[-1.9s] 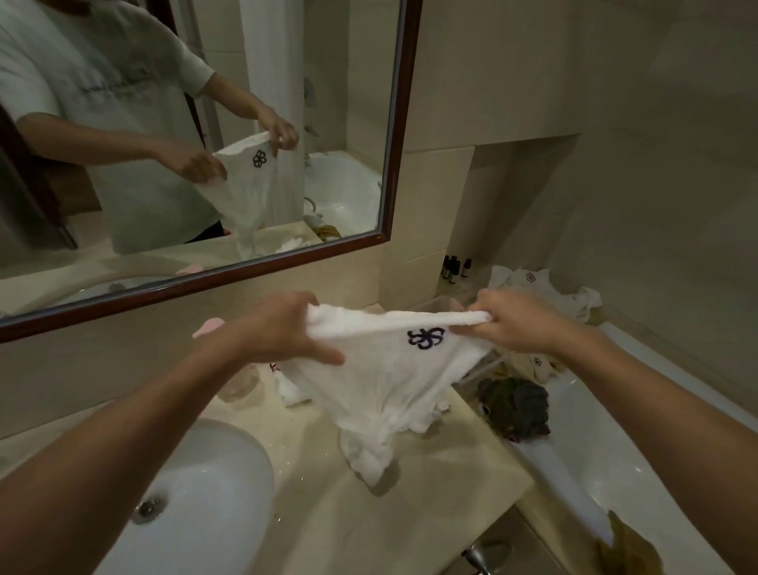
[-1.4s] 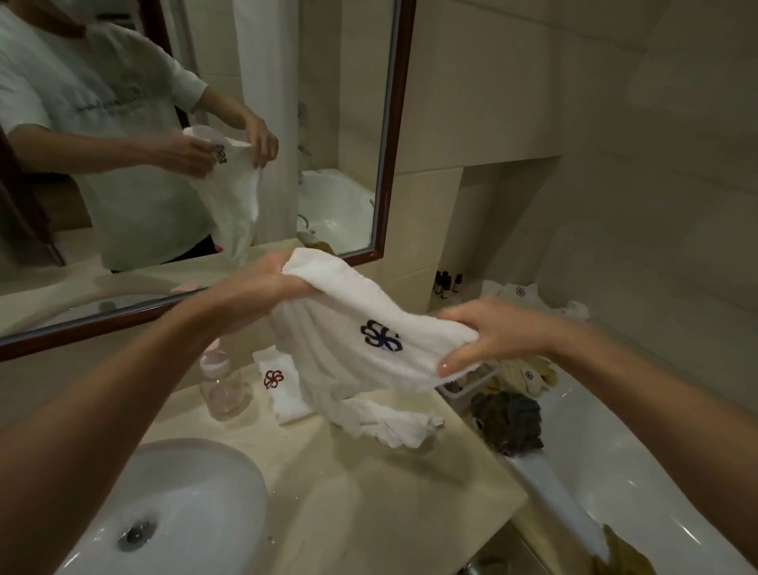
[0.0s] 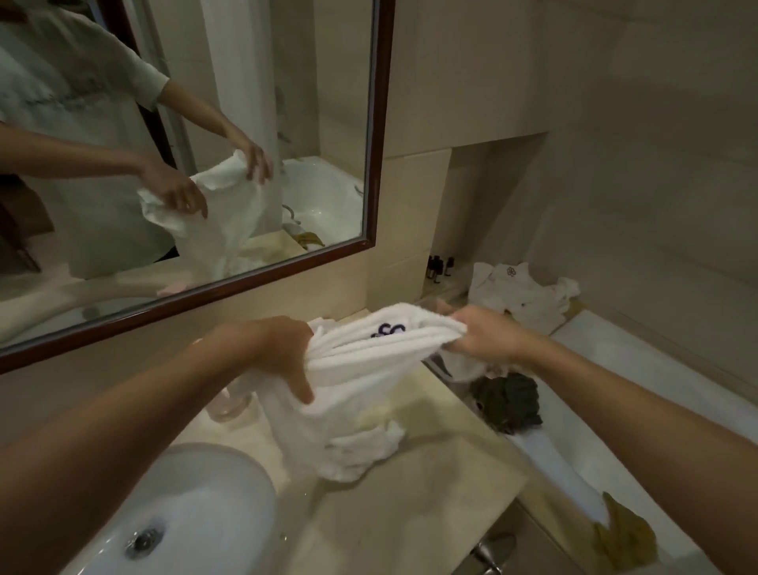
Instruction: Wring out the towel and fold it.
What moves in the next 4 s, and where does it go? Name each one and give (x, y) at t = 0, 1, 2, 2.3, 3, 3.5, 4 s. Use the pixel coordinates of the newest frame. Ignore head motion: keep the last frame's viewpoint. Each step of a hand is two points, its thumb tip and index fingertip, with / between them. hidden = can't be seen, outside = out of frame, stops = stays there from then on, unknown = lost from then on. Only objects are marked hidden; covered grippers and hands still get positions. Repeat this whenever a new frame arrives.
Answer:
white towel with navy flower: (349, 379) (392, 334) (394, 499) (390, 491) (391, 489) (384, 487) (384, 487)
left hand: (314, 402)/(310, 360) (314, 247)/(314, 243) (353, 509)/(348, 490) (344, 426)/(341, 430) (342, 419)/(335, 429) (327, 417)/(329, 407) (320, 423)/(317, 415)
right hand: (436, 339)/(440, 347) (444, 300)/(467, 287) (453, 498)/(455, 481) (448, 469)/(457, 439) (359, 434)/(376, 443) (342, 442)/(336, 437) (379, 429)/(377, 429)

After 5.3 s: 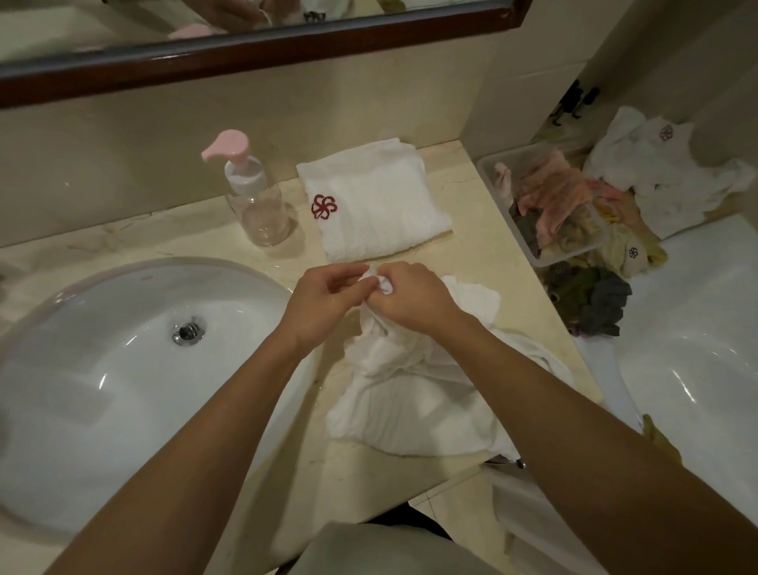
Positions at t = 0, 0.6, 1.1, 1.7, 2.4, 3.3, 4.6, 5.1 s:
white towel with navy flower: (420, 379) (447, 379) (456, 384) (443, 376) (440, 375) (466, 301) (594, 291) (519, 466)
left hand: (372, 278)/(372, 269) (401, 263)/(416, 268) (466, 331)/(453, 328) (412, 305)/(405, 319) (421, 277)/(406, 295) (315, 175)/(324, 174) outside unknown
right hand: (369, 286)/(376, 294) (543, 366)/(556, 371) (515, 363)/(525, 353) (494, 306)/(495, 309) (487, 288)/(503, 288) (695, 258)/(703, 254) outside outside

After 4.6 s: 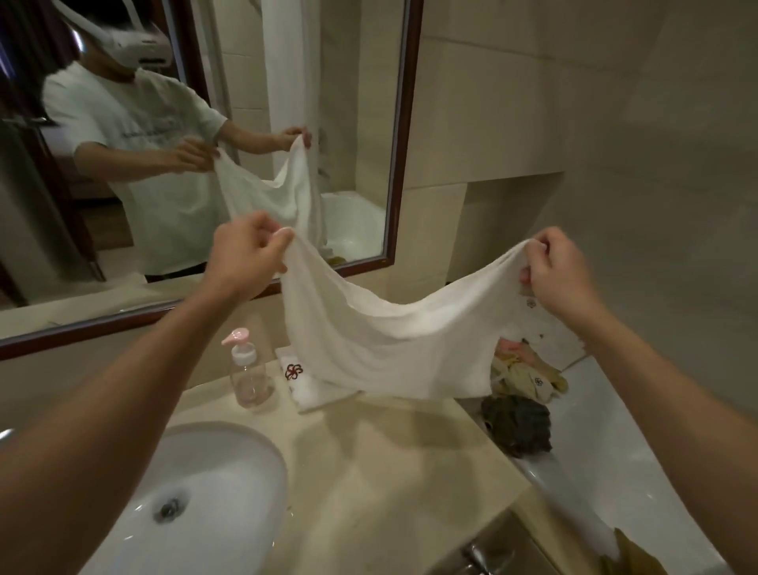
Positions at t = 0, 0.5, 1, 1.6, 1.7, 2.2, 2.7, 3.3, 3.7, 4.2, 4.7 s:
white towel with navy flower: (397, 344) (371, 406) (394, 370) (417, 380) (417, 380) (413, 380) (411, 380) (405, 381) (397, 364) (374, 331) (387, 362)
left hand: (288, 226)/(285, 236) (398, 241)/(395, 250) (343, 422)/(341, 380) (364, 425)/(354, 424) (365, 423)/(363, 415) (334, 444)/(335, 423) (348, 409)/(337, 381) (428, 276)/(425, 279) (335, 245)/(333, 245) (252, 252)/(243, 269) (395, 263)/(385, 223)
right hand: (534, 239)/(524, 248) (398, 273)/(388, 277) (400, 282)/(391, 284) (445, 277)/(436, 281) (449, 276)/(440, 280) (445, 280)/(436, 284) (436, 282)/(427, 282) (420, 287)/(414, 289) (459, 265)/(449, 265) (494, 262)/(489, 267) (392, 268)/(383, 228)

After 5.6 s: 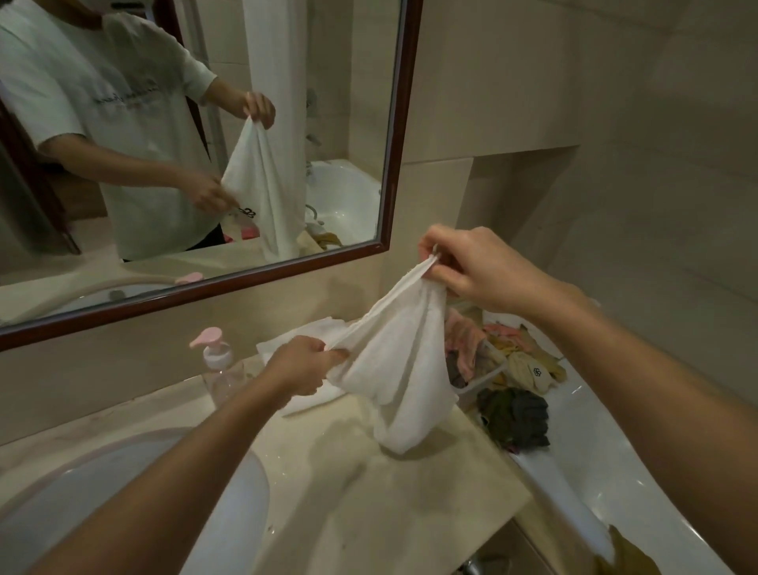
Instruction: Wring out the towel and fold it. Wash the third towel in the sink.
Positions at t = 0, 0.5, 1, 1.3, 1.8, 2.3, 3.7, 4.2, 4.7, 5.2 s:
white towel with navy flower: (397, 356) (387, 369) (393, 349) (404, 362) (385, 338) (361, 342) (362, 478) (340, 397) (318, 357) (326, 352)
left hand: (344, 350)/(336, 365) (310, 315)/(317, 314) (314, 292)/(323, 286) (329, 302)/(344, 305) (334, 299)/(333, 288) (294, 243)/(284, 257) (315, 453)/(298, 468) (293, 385)/(295, 381) (279, 352)/(264, 354) (270, 361)/(274, 371)
right hand: (420, 270)/(420, 263) (458, 292)/(454, 285) (472, 266)/(469, 263) (477, 275)/(475, 273) (457, 256)/(436, 261) (429, 246)/(425, 249) (379, 438)/(415, 435) (359, 357)/(373, 352) (332, 323)/(346, 322) (299, 362)/(303, 369)

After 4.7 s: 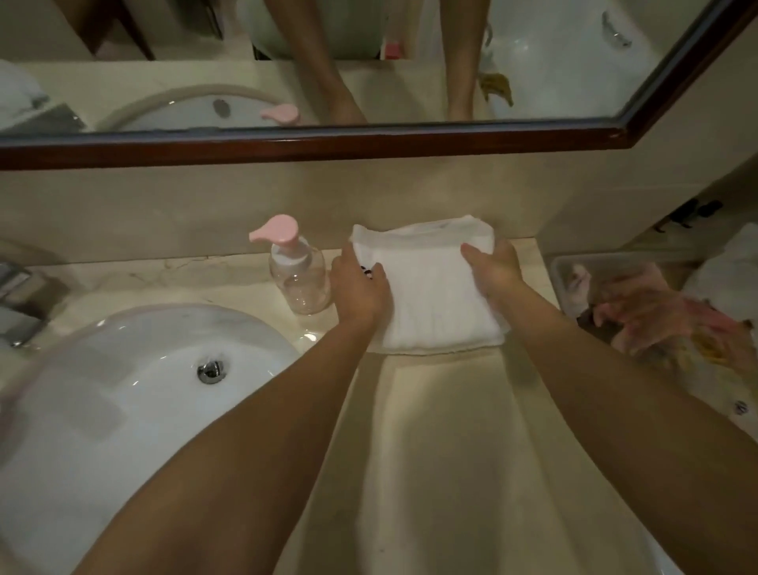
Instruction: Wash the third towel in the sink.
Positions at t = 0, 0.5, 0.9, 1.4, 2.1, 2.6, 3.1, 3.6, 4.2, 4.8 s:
white towel with dark red flower: hidden outside outside outside outside (148, 444) (179, 462) (266, 382) (274, 317) (264, 338)
left hand: (376, 267)/(358, 257) (354, 302)/(358, 309) (67, 431)/(91, 429) outside outside (34, 502)/(32, 443) (111, 453)/(132, 497) (190, 312)/(218, 322) (223, 239)/(254, 248) (228, 270)/(242, 270)
right hand: (464, 243)/(483, 245) (397, 307)/(400, 315) (101, 457)/(116, 459) outside outside (19, 407)/(42, 401) (153, 420)/(175, 400) (256, 282)/(271, 246) (298, 280)/(287, 227) (292, 276)/(299, 222)

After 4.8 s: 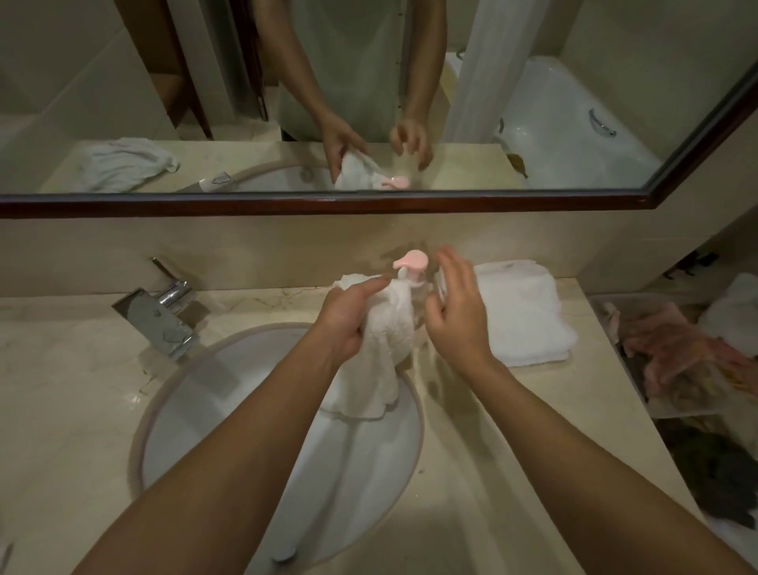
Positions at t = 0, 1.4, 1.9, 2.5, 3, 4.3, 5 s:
white towel with dark red flower: (373, 350) (247, 459) (265, 439) (268, 472) (257, 487) (269, 451) (248, 450)
left hand: (392, 284)/(388, 287) (229, 457)/(252, 471) (233, 427)/(245, 430) (223, 469)/(244, 461) (200, 436)/(225, 439) (232, 472)/(250, 476) (232, 439)/(257, 455)
right hand: (434, 289)/(438, 252) (262, 405)/(257, 414) (347, 392)/(321, 398) (336, 440)/(323, 436) (326, 451)/(311, 452) (332, 436)/(303, 436) (261, 438)/(247, 451)

